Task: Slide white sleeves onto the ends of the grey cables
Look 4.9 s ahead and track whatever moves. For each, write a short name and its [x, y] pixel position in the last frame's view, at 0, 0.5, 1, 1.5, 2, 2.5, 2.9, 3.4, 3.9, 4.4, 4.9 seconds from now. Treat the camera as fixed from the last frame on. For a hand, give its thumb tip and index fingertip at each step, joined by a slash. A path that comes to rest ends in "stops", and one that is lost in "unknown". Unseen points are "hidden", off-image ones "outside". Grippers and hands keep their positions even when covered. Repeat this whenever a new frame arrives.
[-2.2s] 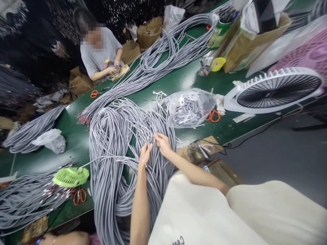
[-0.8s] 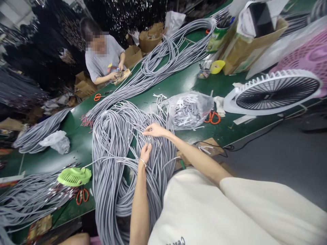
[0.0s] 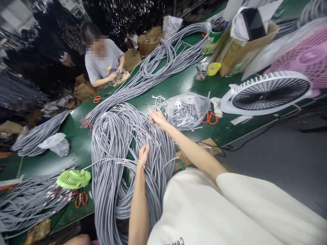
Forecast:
bunch of grey cables: [146, 146] [146, 147] [146, 148] [131, 159] [120, 175] [116, 188] [113, 186] [117, 167] stops
bunch of grey cables: hidden hidden hidden hidden hidden hidden hidden hidden [138, 152] [139, 151] [145, 150]
left hand: [150, 144]/[152, 144] [150, 143]/[150, 142] [154, 151]/[151, 147] [140, 156]/[131, 155] [129, 170]/[117, 171] [126, 183]/[114, 186] [117, 178]/[107, 181] [130, 153]/[121, 146] [141, 148]/[139, 147] [143, 147]/[140, 149] [151, 147]/[149, 152]
right hand: [147, 108]/[153, 116] [138, 134]/[142, 135] [167, 105]/[171, 111] [159, 144]/[157, 143] [149, 156]/[146, 156] [142, 150]/[144, 146] [146, 147]/[144, 145] [147, 149]/[146, 147] [145, 150]/[144, 148] [154, 151]/[154, 141] [155, 149]/[154, 142]

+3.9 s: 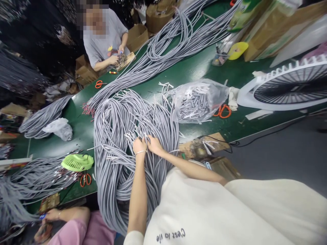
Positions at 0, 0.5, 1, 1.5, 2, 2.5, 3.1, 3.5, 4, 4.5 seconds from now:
bunch of grey cables: [140, 142] [140, 141] [147, 140] [149, 140] [144, 140] [146, 144] [153, 145] [159, 147] [162, 153] [163, 160]
left hand: [143, 137]/[140, 137] [145, 137]/[141, 139] [153, 137]/[151, 142] [155, 137]/[153, 140] [151, 134]/[149, 138] [149, 135]/[151, 138] [157, 138]/[162, 143] [165, 141]/[165, 151] [169, 149]/[168, 155] [168, 158]/[167, 164]
right hand: [147, 140]/[145, 138] [156, 142]/[157, 132] [158, 140]/[156, 132] [161, 141]/[160, 131] [159, 133]/[157, 132] [150, 136]/[151, 140] [163, 137]/[156, 131] [169, 147]/[172, 147] [173, 154]/[175, 156] [176, 159]/[180, 161]

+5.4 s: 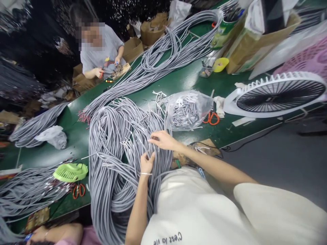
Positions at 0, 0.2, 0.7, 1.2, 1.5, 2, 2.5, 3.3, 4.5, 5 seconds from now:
bunch of grey cables: [149, 157] [149, 159] [151, 160] [151, 160] [156, 162] [162, 163] [166, 166] [157, 162] [147, 189] [153, 153]
left hand: [156, 151]/[154, 155] [155, 150]/[155, 158] [155, 152]/[156, 159] [155, 154]/[156, 159] [161, 157]/[162, 161] [169, 161]/[168, 165] [172, 167]/[173, 171] [160, 159]/[162, 159] [158, 191]/[152, 198] [158, 149]/[160, 153]
right hand: [147, 141]/[151, 142] [149, 138]/[150, 141] [154, 136]/[153, 138] [153, 138]/[154, 140] [169, 149]/[171, 152] [177, 161]/[176, 164] [182, 168]/[180, 171] [190, 106]/[192, 101] [183, 172]/[180, 172] [170, 122]/[167, 117]

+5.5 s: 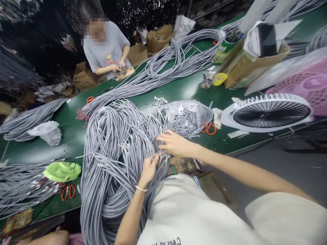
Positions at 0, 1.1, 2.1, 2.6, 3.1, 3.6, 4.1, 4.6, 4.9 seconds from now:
bunch of grey cables: [154, 159] [167, 176] [157, 167] [160, 165] [162, 171] [164, 174] [151, 158] [155, 172] [116, 177]
left hand: [159, 154]/[161, 161] [172, 174]/[168, 184] [163, 163]/[160, 167] [165, 161]/[165, 167] [167, 167]/[162, 177] [173, 169]/[165, 178] [153, 150]/[157, 158] [164, 180]/[156, 161] [126, 175]/[118, 172]
right hand: [161, 151]/[162, 149] [178, 174]/[181, 174] [173, 153]/[174, 156] [176, 163]/[180, 164] unknown

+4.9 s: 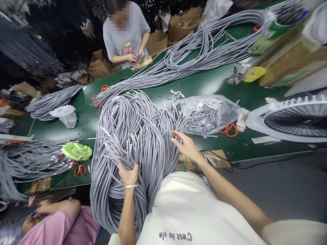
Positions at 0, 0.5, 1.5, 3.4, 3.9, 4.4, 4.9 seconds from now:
bunch of grey cables: [126, 162] [119, 154] stops
bunch of grey cables: [136, 144] [135, 143] [155, 143] [143, 161] [156, 156] [157, 158] [157, 179]
left hand: [134, 163]/[126, 159] [142, 147]/[138, 138] [157, 134]/[159, 138] [150, 155]/[152, 163] [162, 152]/[163, 149] [162, 153]/[164, 163] [161, 174]/[153, 183]
right hand: [170, 138]/[168, 132] [155, 144]/[158, 140] [161, 157]/[159, 151] [201, 126]/[196, 120] [167, 143]/[162, 140] [169, 148]/[166, 146] [180, 181]/[186, 180]

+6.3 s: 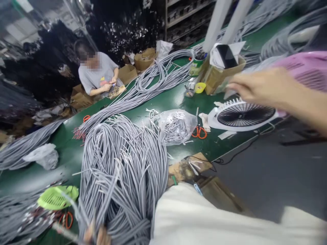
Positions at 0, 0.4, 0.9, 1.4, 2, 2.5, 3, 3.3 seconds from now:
bunch of grey cables: [96, 230] [127, 202] [140, 193] [146, 190] [151, 179] [160, 200] [143, 213] [140, 232]
left hand: [107, 206]/[109, 228] [126, 191]/[133, 211] [141, 191]/[152, 194] [151, 187]/[165, 197] [153, 173]/[160, 177] [169, 195]/[161, 210] [148, 209]/[142, 229] [147, 225]/[139, 244]
right hand: [213, 104]/[208, 109] [160, 136]/[156, 133] [150, 157]/[149, 160] [133, 172]/[132, 167] [152, 173]/[158, 171] [174, 195]/[180, 198] [165, 167]/[162, 165] [169, 204]/[178, 200]

